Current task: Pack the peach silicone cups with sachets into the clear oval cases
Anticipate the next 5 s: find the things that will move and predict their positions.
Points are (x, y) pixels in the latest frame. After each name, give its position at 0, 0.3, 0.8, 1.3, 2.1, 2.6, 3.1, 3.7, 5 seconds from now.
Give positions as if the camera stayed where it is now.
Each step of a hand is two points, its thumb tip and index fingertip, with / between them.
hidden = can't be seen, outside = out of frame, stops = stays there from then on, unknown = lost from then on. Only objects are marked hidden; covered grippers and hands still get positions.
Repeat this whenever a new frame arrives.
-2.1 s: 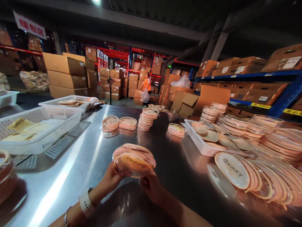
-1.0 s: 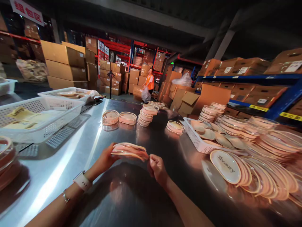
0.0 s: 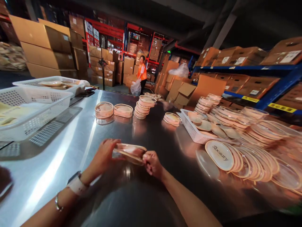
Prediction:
clear oval case with peach trim: (131, 153) (131, 150) (135, 148) (128, 145) (127, 149) (132, 154) (135, 155) (133, 155) hidden
yellow and white sachet: hidden hidden hidden (133, 144) (131, 147) (134, 152) (138, 152) (134, 153) (141, 149)
peach silicone cups: hidden hidden hidden (126, 147) (126, 152) (131, 156) (134, 158) (132, 158) (140, 154)
left hand: (120, 154)/(123, 144) (118, 148)/(118, 143) (115, 151)/(121, 149) (120, 145)/(117, 137) (122, 145)/(119, 144) (127, 153)/(122, 151) (128, 154)/(124, 152) (123, 146)/(120, 152) unknown
right hand: (142, 155)/(145, 164) (145, 149)/(150, 158) (148, 154)/(151, 166) (146, 145)/(144, 148) (144, 148)/(142, 150) (144, 151)/(138, 152) unknown

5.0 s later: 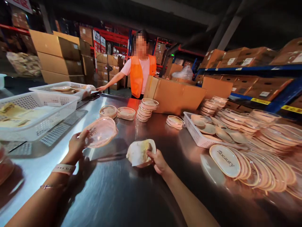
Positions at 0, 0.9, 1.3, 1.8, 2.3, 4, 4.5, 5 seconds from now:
clear oval case with peach trim: hidden (112, 144) (112, 144) (112, 144) (112, 144) (132, 151) hidden hidden
yellow and white sachet: (141, 152) (138, 159) (143, 151) (143, 151) (141, 151) (151, 146) stops
peach silicone cups: (141, 157) (134, 168) (134, 164) (134, 165) (134, 165) (134, 165) (134, 165) (133, 162)
right hand: (146, 150)/(145, 148) (144, 150)/(144, 153) (151, 146)/(153, 144) (150, 148)/(152, 143) (150, 148)/(149, 147) (142, 157)/(140, 151) (170, 137)/(169, 130) (147, 153)/(143, 149)

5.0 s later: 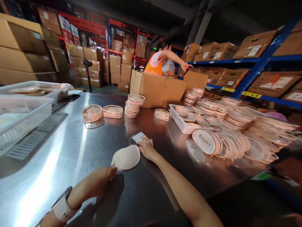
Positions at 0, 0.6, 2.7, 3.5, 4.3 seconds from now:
yellow and white sachet: (140, 138) (140, 138) hidden (20, 114) hidden
peach silicone cups: (126, 158) (112, 178) hidden hidden hidden
clear plastic film: hidden (109, 182) (116, 158) (118, 165) (118, 165)
left hand: (107, 188)/(111, 183) (125, 167)/(118, 167) (111, 155)/(111, 150) (33, 129)/(31, 118) (103, 197)/(102, 188)
right hand: (139, 147)/(135, 144) (133, 159)/(133, 160) unknown

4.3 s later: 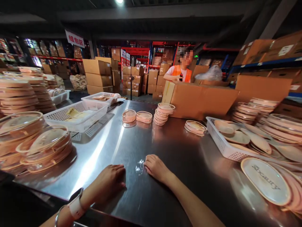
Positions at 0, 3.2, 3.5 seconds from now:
right hand: (145, 166)/(144, 166) (142, 144)/(141, 146) (148, 135)/(148, 135)

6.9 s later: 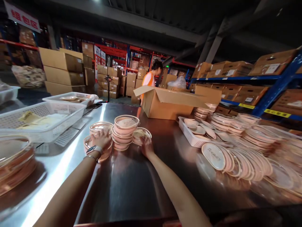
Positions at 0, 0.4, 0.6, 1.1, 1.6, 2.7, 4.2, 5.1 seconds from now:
short stack of clear oval cases: (98, 147) (103, 151) (107, 155) (112, 156) (104, 137) (102, 134) stops
clear oval case with peach trim: (101, 129) (95, 121) stops
tall stack of clear oval cases: (124, 132) (124, 121) stops
clear oval case with peach trim: (142, 136) (141, 137) (141, 137) (141, 137) (141, 137) (139, 145) (138, 141) (132, 147)
peach silicone cups: (142, 137) (141, 138) (141, 138) (141, 138) (141, 138) (139, 147) (137, 142) (132, 149)
yellow and white sachet: (140, 134) (141, 135) (141, 135) (141, 135) (141, 135) (139, 143) hidden (131, 147)
right hand: (143, 145)/(138, 138) (129, 155)/(124, 148) (121, 167)/(121, 152) (130, 162)/(128, 155) (136, 157)/(133, 152) (135, 165)/(131, 156) unknown

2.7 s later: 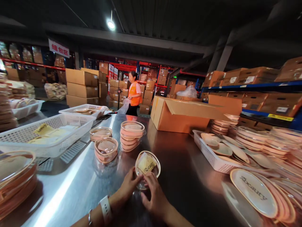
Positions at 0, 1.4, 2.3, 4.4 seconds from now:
clear oval case with peach trim: (148, 167) (145, 163) (139, 170) (215, 151)
peach silicone cups: (148, 169) (145, 165) (139, 172) (148, 179)
yellow and white sachet: (147, 164) hidden (137, 170) hidden
left hand: (141, 173)/(140, 168) (141, 178)/(137, 155) (129, 157)/(132, 160) (136, 178)/(137, 166)

